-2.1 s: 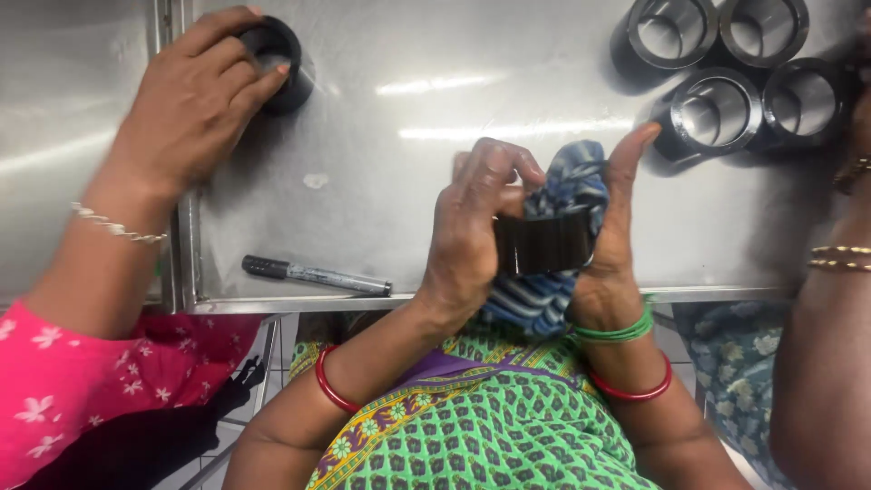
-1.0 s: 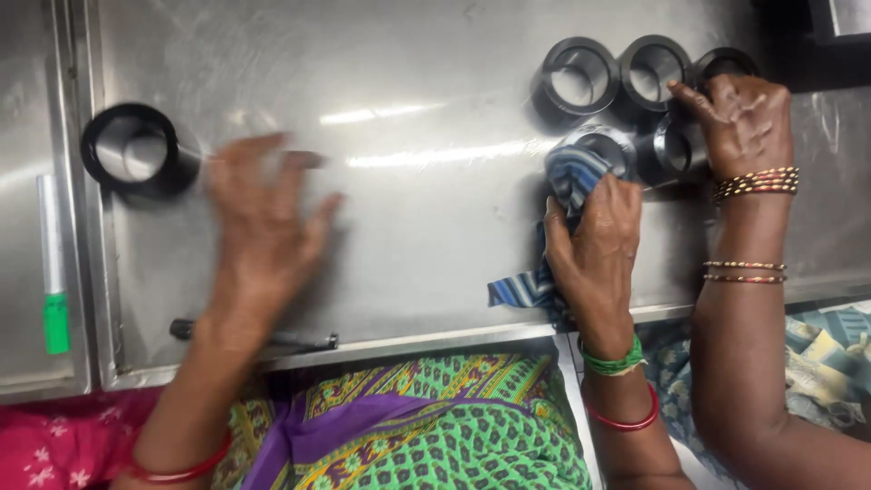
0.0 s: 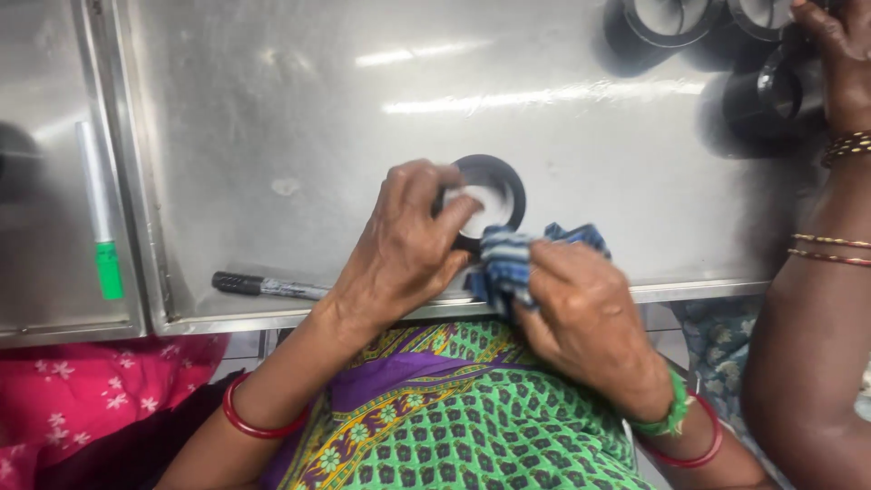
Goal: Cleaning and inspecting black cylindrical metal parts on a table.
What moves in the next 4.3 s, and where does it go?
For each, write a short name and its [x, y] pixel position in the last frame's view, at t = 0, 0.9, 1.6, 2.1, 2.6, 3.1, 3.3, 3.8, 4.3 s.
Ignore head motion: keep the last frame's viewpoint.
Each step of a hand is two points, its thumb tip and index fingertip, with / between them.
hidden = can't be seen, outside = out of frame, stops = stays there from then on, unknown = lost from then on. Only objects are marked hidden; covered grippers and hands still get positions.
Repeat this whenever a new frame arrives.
blue striped cloth: [524, 261] [562, 209] [489, 239] [612, 214] [608, 203] [630, 194] [620, 192] [780, 197] [556, 125]
black metal cylinder: [479, 201] [540, 260] [441, 244] [257, 109] outside outside outside hidden hidden
black metal cylinder: [660, 19] [660, 19] [660, 19] [660, 19] [660, 19] [660, 19] outside [589, 105] [556, 102]
black metal cylinder: [759, 16] [759, 16] [759, 16] [759, 16] [759, 16] [759, 16] outside [692, 137] [646, 131]
black metal cylinder: [765, 102] [765, 102] [765, 102] [765, 102] [765, 102] [765, 102] [739, 91] [612, 206] [552, 214]
left hand: [461, 253]/[480, 194] [499, 192]/[543, 225] [415, 131]/[470, 152] [320, 106]/[270, 142] [616, 22]/outside [782, 68]/outside [728, 77]/[739, 13] [612, 170]/[660, 143] [438, 71]/[456, 57]
right hand: [523, 287]/[514, 271] [617, 174]/[557, 181] [516, 154]/[490, 194] [681, 137]/[656, 182] [794, 34]/[793, 12] [859, 8]/outside [841, 7]/[814, 3] [844, 139]/[837, 134] [527, 189]/[546, 164]

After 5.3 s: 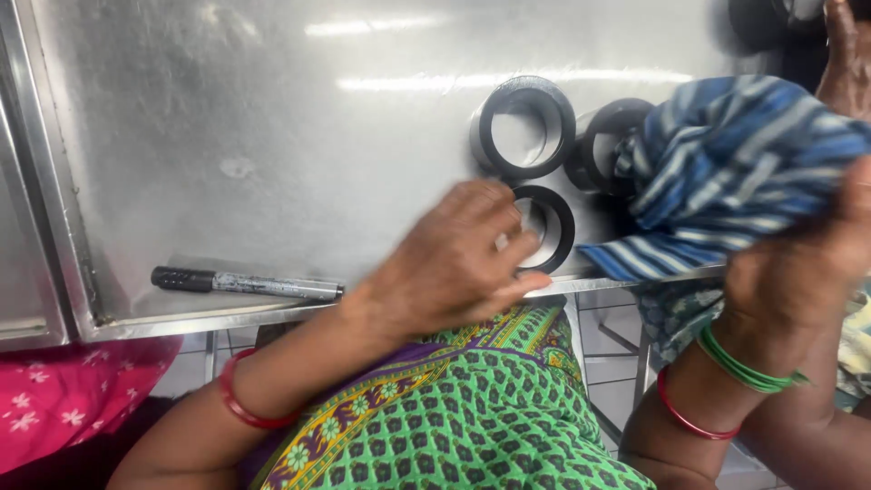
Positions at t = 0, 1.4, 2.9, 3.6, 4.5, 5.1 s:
blue striped cloth: [728, 170] [469, 256] [700, 270] [492, 198] [503, 269] [648, 220]
black metal cylinder: [524, 128] [524, 128] [496, 149] [422, 301] [442, 262] [415, 298]
black metal cylinder: [538, 229] [436, 311] [141, 47] stops
left hand: [547, 279]/[532, 240] [381, 258]/[415, 285] [502, 212]/[505, 176] [386, 230]/[418, 217] [387, 152]/[455, 174] [392, 134]/[503, 194]
right hand: [643, 171]/[677, 123] [482, 207]/[474, 241] [755, 285]/[789, 225] [504, 177]/[491, 162] [585, 179]/[504, 188] [762, 112]/[764, 136]

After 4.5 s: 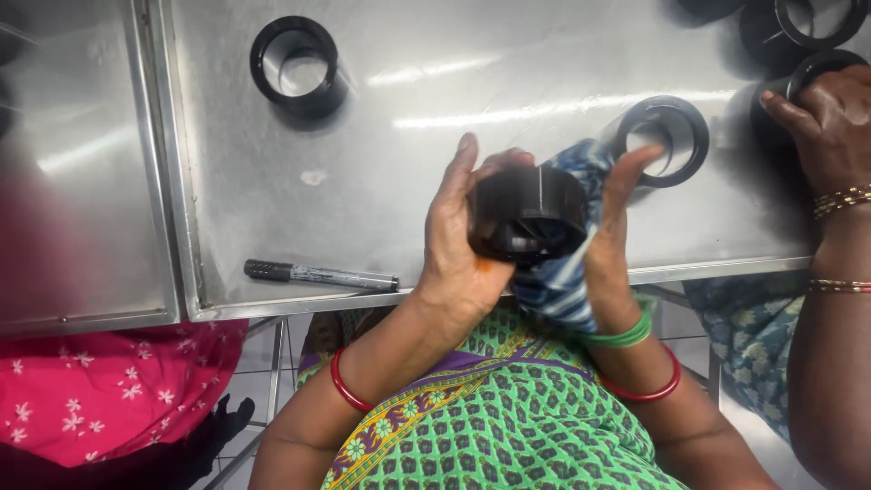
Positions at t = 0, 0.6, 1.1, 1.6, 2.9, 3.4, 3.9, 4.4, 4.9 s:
blue striped cloth: [572, 245] [706, 221] [671, 173] [687, 190] [555, 181] [585, 252] [591, 240] [578, 246] [568, 189]
black metal cylinder: [528, 214] [523, 213] [401, 139] [294, 90] [279, 160] stops
black metal cylinder: [660, 142] [660, 142] [660, 142] [660, 142] hidden [582, 259] [559, 234] [554, 223] [531, 208]
left hand: [468, 140]/[527, 157] [479, 115]/[573, 166] [440, 185]/[425, 121] [316, 128]/[304, 103] [566, 194]/[584, 198] [524, 191]/[556, 236] [501, 138]/[569, 155] [495, 137]/[557, 159] [528, 187]/[549, 188]
right hand: [647, 152]/[569, 173] [816, 107]/[821, 129] [766, 110]/[767, 128] [674, 182]/[683, 156] [535, 217]/[553, 167] [627, 172]/[577, 186] [664, 158]/[566, 195] [634, 188]/[578, 222] [554, 187]/[563, 165]

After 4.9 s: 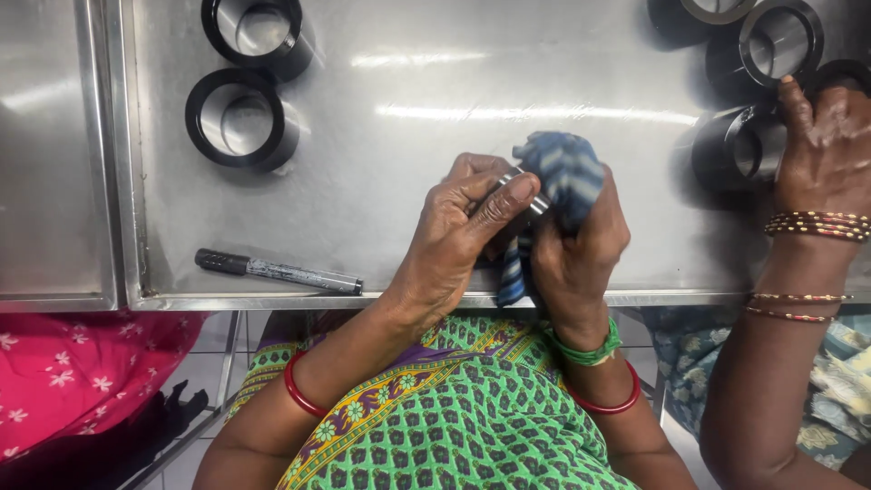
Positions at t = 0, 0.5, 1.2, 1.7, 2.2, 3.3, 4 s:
blue striped cloth: [555, 191] [508, 231] [504, 260] [568, 237] [543, 248] [527, 234] [828, 146]
black metal cylinder: [517, 204] [487, 217] [498, 212] [557, 195] [526, 183] [546, 215] [300, 80]
left hand: [516, 183]/[536, 187] [418, 160]/[473, 167] [427, 123]/[498, 157] [516, 192]/[525, 126] [496, 198]/[503, 129] [530, 282]/[502, 255] [331, 118]/[304, 105]
right hand: [541, 187]/[553, 165] [494, 205]/[491, 180] [500, 206]/[508, 188] [550, 199]/[573, 180] [522, 201]/[552, 181] [534, 209]/[520, 186] [833, 122]/[859, 125]

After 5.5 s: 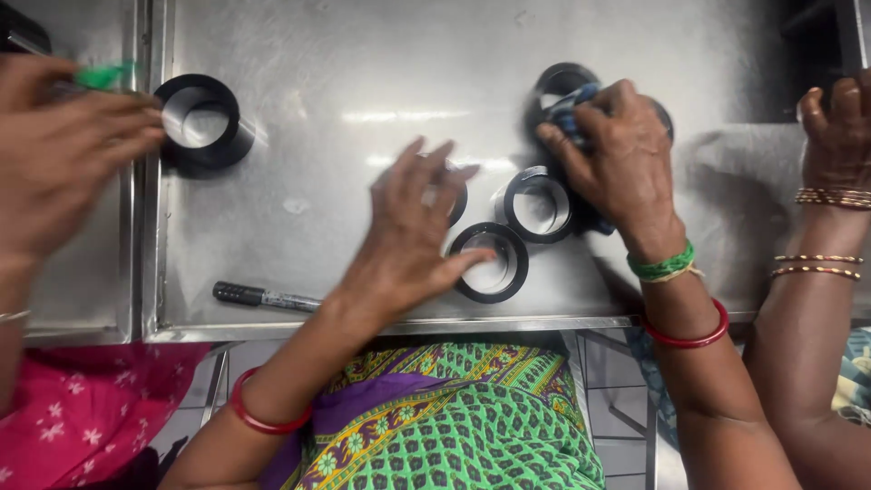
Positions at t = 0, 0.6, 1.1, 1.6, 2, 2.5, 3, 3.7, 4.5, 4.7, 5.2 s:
blue striped cloth: [578, 125] [579, 151] [443, 106] [552, 131] [494, 259] [653, 192] [595, 249] [564, 256] [645, 321] [618, 290] [512, 233]
black metal cylinder: [438, 197] [436, 200] [398, 190] stops
black metal cylinder: [487, 261] [487, 261] [487, 261] [487, 261] [487, 261] [487, 261] [487, 261] [487, 261] [456, 269] [451, 264] [426, 291]
black metal cylinder: [562, 101] [478, 187] stops
black metal cylinder: [642, 129] [573, 179] [557, 168] stops
left hand: [487, 248]/[470, 163] [494, 244]/[466, 144] [334, 127]/[317, 118] [330, 127]/[318, 124] [341, 132]/[328, 127] [426, 188]/[408, 176] [541, 321]/[499, 275] [514, 272]/[486, 239] [475, 313]/[459, 296] [475, 270]/[463, 281] [391, 230]/[423, 239]
right hand: [545, 136]/[577, 128] [554, 152]/[556, 138] [433, 169]/[429, 134] [534, 158]/[526, 134] [477, 281]/[456, 265] [645, 179]/[646, 174] [627, 229]/[615, 225] [658, 216]/[626, 182] [594, 352]/[605, 268] [619, 342]/[624, 253] [506, 190]/[492, 190]

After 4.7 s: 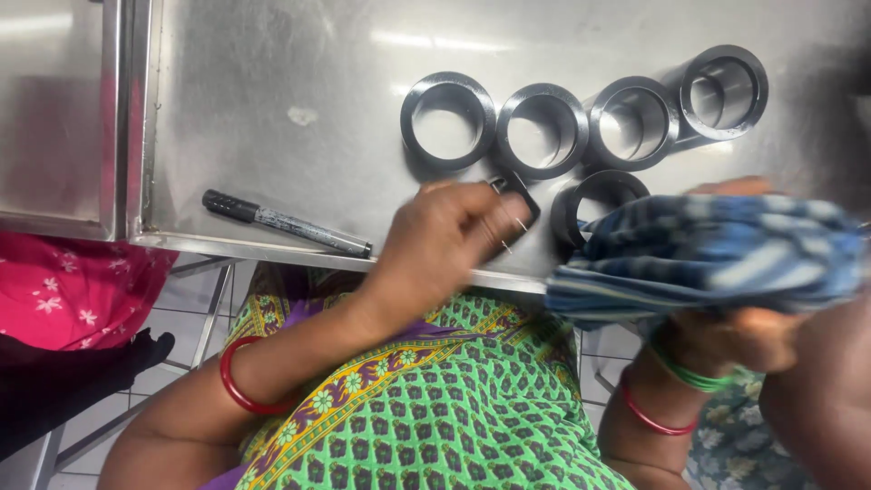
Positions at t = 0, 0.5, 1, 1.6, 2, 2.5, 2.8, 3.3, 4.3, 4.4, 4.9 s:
blue striped cloth: [701, 259] [580, 185] [510, 203] [539, 220] [584, 214] [610, 214] [607, 201] [447, 195] [494, 202] [492, 214] [502, 196]
black metal cylinder: [448, 124] [448, 124] [448, 124] [448, 124] [448, 124] [448, 124] [471, 129] [470, 155] [467, 226] [452, 186] [410, 148]
black metal cylinder: [504, 211] [477, 234] [478, 242] [489, 200] [444, 198] [310, 41] outside stops
left hand: [527, 221]/[507, 234] [442, 164]/[476, 179] [460, 155]/[486, 164] [439, 130]/[483, 143] [432, 125]/[490, 144] [370, 80]/[334, 14] [489, 203]/[485, 170] [452, 173]/[475, 176] [437, 131]/[466, 146] [412, 101]/[461, 130] [435, 127]/[437, 109]
right hand: [696, 313]/[712, 220] [587, 133]/[564, 135] [525, 152]/[493, 206] [514, 205]/[578, 169] [641, 187]/[628, 201] [640, 148]/[617, 197] [669, 167]/[656, 152] [416, 263]/[415, 214] [544, 174]/[478, 182] [546, 148]/[476, 154] [499, 149]/[498, 150]

